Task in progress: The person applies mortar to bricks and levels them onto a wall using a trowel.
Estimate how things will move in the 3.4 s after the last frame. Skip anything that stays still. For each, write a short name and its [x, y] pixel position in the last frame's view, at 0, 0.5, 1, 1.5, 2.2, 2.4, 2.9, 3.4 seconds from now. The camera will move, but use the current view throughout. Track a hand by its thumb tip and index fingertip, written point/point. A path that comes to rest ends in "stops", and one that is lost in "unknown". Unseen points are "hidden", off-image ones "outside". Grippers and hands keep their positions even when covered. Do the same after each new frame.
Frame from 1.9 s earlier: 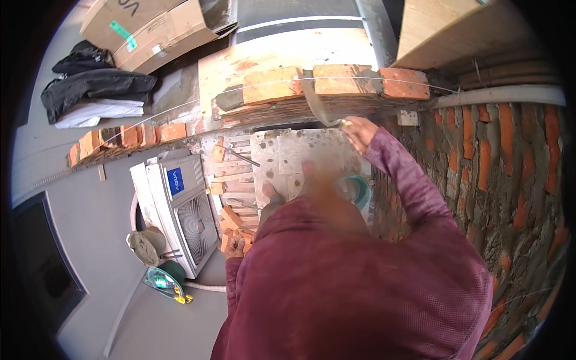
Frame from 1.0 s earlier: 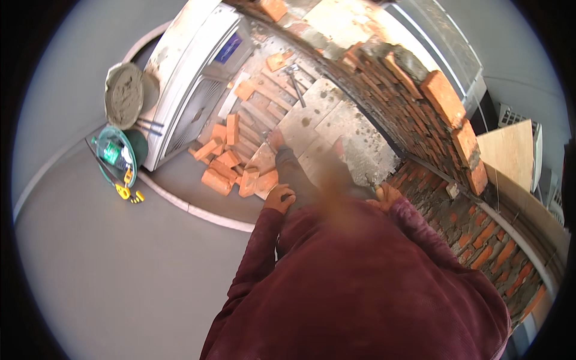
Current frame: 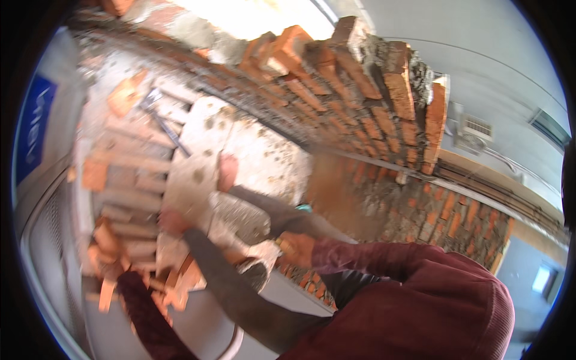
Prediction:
steel trowel with wooden handle: [243, 220] [241, 221] [400, 221] [400, 202] [465, 103] [449, 92] [457, 93] [466, 93]
full orange brick: [108, 241] [114, 242] [376, 80] [386, 45] [387, 51] stops
left hand: [117, 244]/[104, 248] [110, 251]/[104, 255] [407, 73]/[370, 43] [415, 47]/[387, 37] [418, 54]/[392, 40] [429, 52]/[390, 32] [416, 36]/[392, 26] [421, 40]/[396, 30]
right hand: [280, 260]/[279, 249] [292, 264]/[287, 249] [402, 285]/[401, 272] [406, 262]/[402, 251] [447, 164]/[454, 149] [431, 148]/[436, 135] [443, 154]/[451, 136] [454, 156]/[467, 135]

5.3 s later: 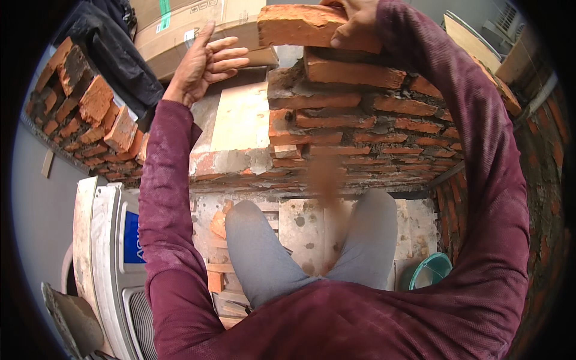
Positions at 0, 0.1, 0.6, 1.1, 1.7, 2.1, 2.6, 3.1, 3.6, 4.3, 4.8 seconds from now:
broken half brick: [219, 225] [219, 225] [226, 223] [211, 213] [254, 82] [252, 74] [262, 72] [264, 70] [260, 71] [272, 73] [276, 69]
left hand: [211, 27]/[236, 42] [176, 63]/[200, 69] [236, 235]/[219, 216] [217, 215]/[211, 210] [263, 106]/[240, 64] [260, 97]/[242, 54] [267, 94]/[262, 58] [266, 88]/[261, 54] [242, 50]/[262, 61] [260, 36]/[272, 43] [251, 24]/[263, 21]
right hand: [335, 49]/outside [333, 54]/outside [336, 46]/outside [338, 44]/outside [344, 50]/outside [344, 48]/outside [346, 49]/outside [345, 49]/outside [344, 47]/outside [346, 48]/[311, 5] [349, 54]/[310, 13]

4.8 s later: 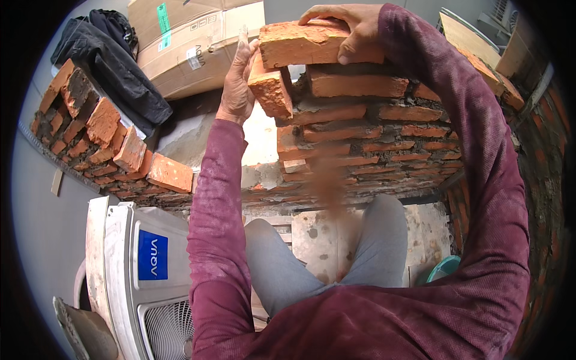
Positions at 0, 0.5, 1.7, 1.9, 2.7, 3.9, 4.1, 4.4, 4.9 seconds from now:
steel trowel with wooden handle: hidden hidden [366, 253] [359, 248] [412, 12] outside outside outside outside
full orange brick: [319, 44] [313, 45] [237, 21] [234, 29] [323, 47] [305, 46] stops
left hand: [243, 43]/[255, 37] [256, 72]/[230, 38] [209, 39]/[218, 39] [213, 41]/[215, 38] [337, 52]/[339, 28] [305, 60]/[333, 25] [304, 59]/[333, 23] [308, 58]/[333, 22] [309, 56]/[331, 25]
right hand: [343, 64]/[300, 26] [343, 60]/[297, 23] [390, 268]/[391, 267] [368, 274]/[370, 273] [468, 79]/[466, 52] [424, 35]/[426, 35] [412, 44]/[417, 39] [413, 30]/[415, 19] [398, 41]/[402, 33]

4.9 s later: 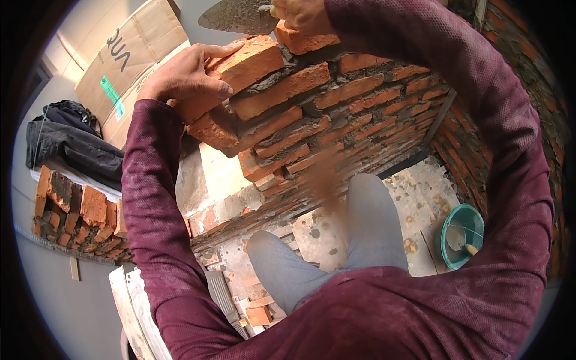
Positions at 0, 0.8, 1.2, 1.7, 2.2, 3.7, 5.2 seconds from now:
steel trowel with wooden handle: [240, 16] [239, 24] [239, 22] [242, 18] [289, 4] hidden [357, 7]
full orange brick: [229, 77] [231, 80] [230, 82] [235, 77] [242, 76] [219, 83] [219, 83]
left hand: [227, 89]/[238, 49] [234, 77]/[243, 51] [234, 78]/[243, 51] [240, 76]/[244, 48] [278, 56]/[285, 34] [329, 27]/[338, 18] [216, 58]/[228, 39]
right hand: [301, 33]/[303, 22] [287, 19]/[300, 18] [279, 10]/[296, 10] [282, 8]/[298, 8] outside outside [395, 64]/[389, 48]

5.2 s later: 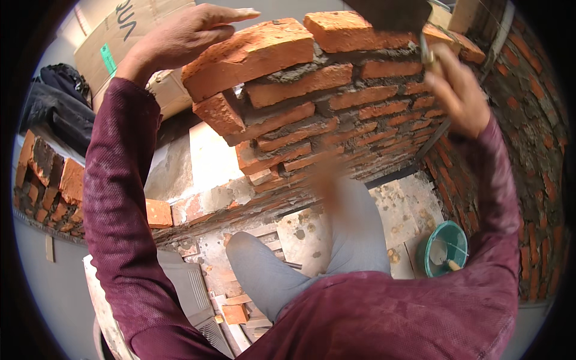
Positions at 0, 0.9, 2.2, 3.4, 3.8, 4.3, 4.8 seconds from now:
steel trowel with wooden handle: [398, 16] [455, 103] [320, 34] outside [474, 135] [522, 206] [469, 267]
left hand: [246, 32]/[261, 16] [276, 78]/[288, 42] [352, 93]/[312, 55] outside outside unknown
right hand: [427, 80]/[424, 63] [488, 124]/[489, 118] [371, 26]/[341, 31] unknown

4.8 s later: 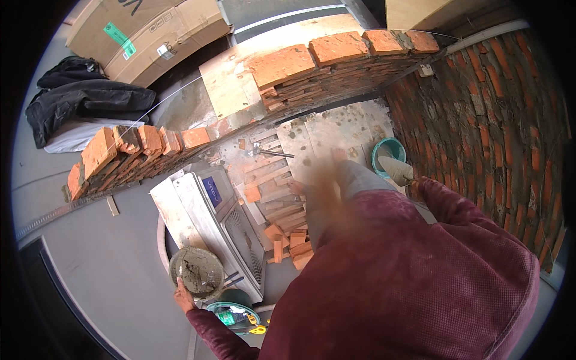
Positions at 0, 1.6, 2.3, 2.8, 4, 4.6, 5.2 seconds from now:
steel trowel with wooden handle: [397, 171] [329, 153] [344, 143] [330, 147] [335, 148] [329, 148] [333, 151]
mortar bucket: [197, 273] [331, 139] stops
left hand: [180, 275]/[188, 290] [324, 195]/[320, 190] [326, 223]/[319, 217] stops
right hand: [413, 189]/[413, 187] [338, 163]/[340, 160] [354, 160]/[355, 151] [336, 150]/[335, 153] [345, 164]/[342, 158] [337, 149]/[333, 152] [340, 171]/[339, 166]

